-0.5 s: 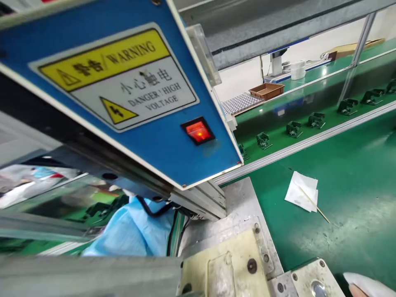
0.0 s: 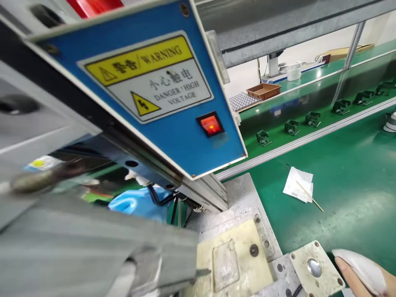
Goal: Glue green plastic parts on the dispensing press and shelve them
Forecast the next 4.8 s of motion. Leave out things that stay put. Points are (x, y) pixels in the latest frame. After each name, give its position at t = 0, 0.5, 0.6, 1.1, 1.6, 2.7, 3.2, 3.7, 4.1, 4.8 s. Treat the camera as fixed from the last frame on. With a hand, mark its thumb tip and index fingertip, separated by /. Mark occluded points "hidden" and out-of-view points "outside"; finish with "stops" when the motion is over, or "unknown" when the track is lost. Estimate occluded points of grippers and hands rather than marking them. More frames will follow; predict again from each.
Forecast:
white wiping cloth: hidden (367, 273) (365, 270) (359, 267) (359, 260) (343, 252) (342, 249) (342, 246) stops
green plastic part: hidden (144, 292) outside (224, 274) (228, 255) (228, 260) stops

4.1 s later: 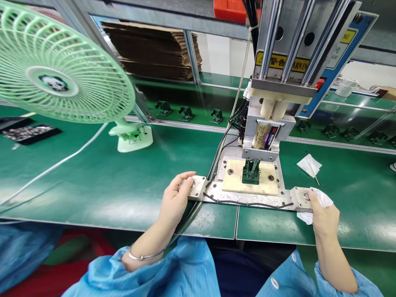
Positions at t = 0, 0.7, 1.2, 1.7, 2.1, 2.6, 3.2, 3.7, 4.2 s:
white wiping cloth: (319, 201) (319, 201) (319, 202) (318, 201) (318, 201) (319, 202) (319, 201) (324, 204) outside
green plastic part: (251, 172) (251, 172) (251, 172) (251, 172) (251, 172) (251, 172) (247, 184) (229, 243) (242, 283)
left hand: (194, 178)/(195, 175) (193, 177)/(195, 175) (193, 178)/(194, 176) (193, 178)/(195, 175) (193, 177)/(194, 175) (244, 179)/(235, 152) (256, 180)/(250, 183) (232, 265)/(224, 221) outside/(235, 264)
right hand: (308, 190)/(310, 192) (309, 191)/(312, 192) (309, 191)/(311, 192) (309, 191)/(311, 192) (308, 191)/(310, 192) (308, 191)/(310, 193) (307, 191)/(308, 192) (316, 193)/(318, 193) outside

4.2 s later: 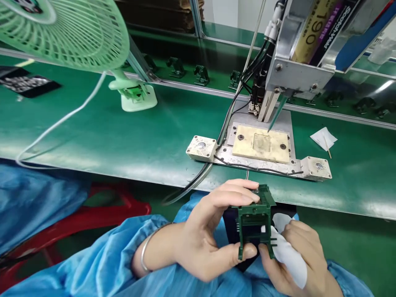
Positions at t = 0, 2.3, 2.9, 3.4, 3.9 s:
white wiping cloth: (286, 250) hidden hidden (324, 187) (324, 186)
green plastic part: hidden hidden hidden (247, 155) (262, 137)

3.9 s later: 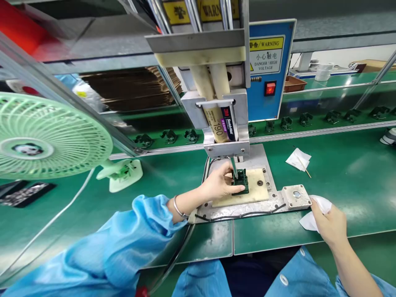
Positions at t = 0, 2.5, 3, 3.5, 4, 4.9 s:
white wiping cloth: (317, 210) (309, 168) (311, 179) (313, 189) (315, 201) (320, 200)
green plastic part: hidden hidden (180, 160) (179, 158) (176, 166) (175, 168)
right hand: (311, 201)/(309, 202) (293, 162)/(295, 171) unknown

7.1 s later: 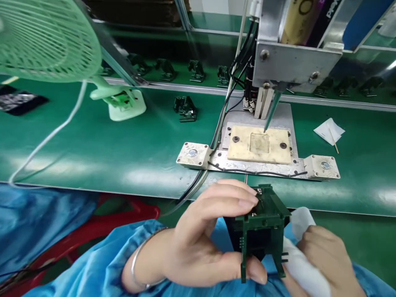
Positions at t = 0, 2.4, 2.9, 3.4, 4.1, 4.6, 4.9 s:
white wiping cloth: (301, 252) (349, 210) (345, 200) (337, 192) (333, 171) stops
green plastic part: hidden hidden (220, 156) (256, 139) stops
right hand: (285, 246)/(292, 266) (343, 208)/(337, 210) (332, 196)/(336, 197) (330, 187)/(327, 195) (320, 160)/(322, 158) (323, 162)/(325, 161) (322, 162)/(324, 161)

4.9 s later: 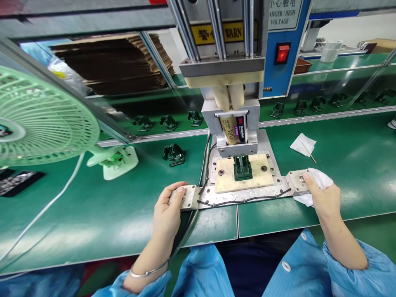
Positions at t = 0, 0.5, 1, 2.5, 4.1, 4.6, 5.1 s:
left hand: (184, 187)/(185, 185) (184, 187)/(184, 185) (184, 187)/(184, 185) (184, 187)/(184, 185) (183, 183)/(179, 177) unknown
right hand: (303, 175)/(307, 172) (303, 175)/(307, 173) (303, 175)/(307, 173) (304, 175)/(307, 173) (303, 176)/(306, 176) (301, 181)/(301, 184) (304, 183)/(307, 183)

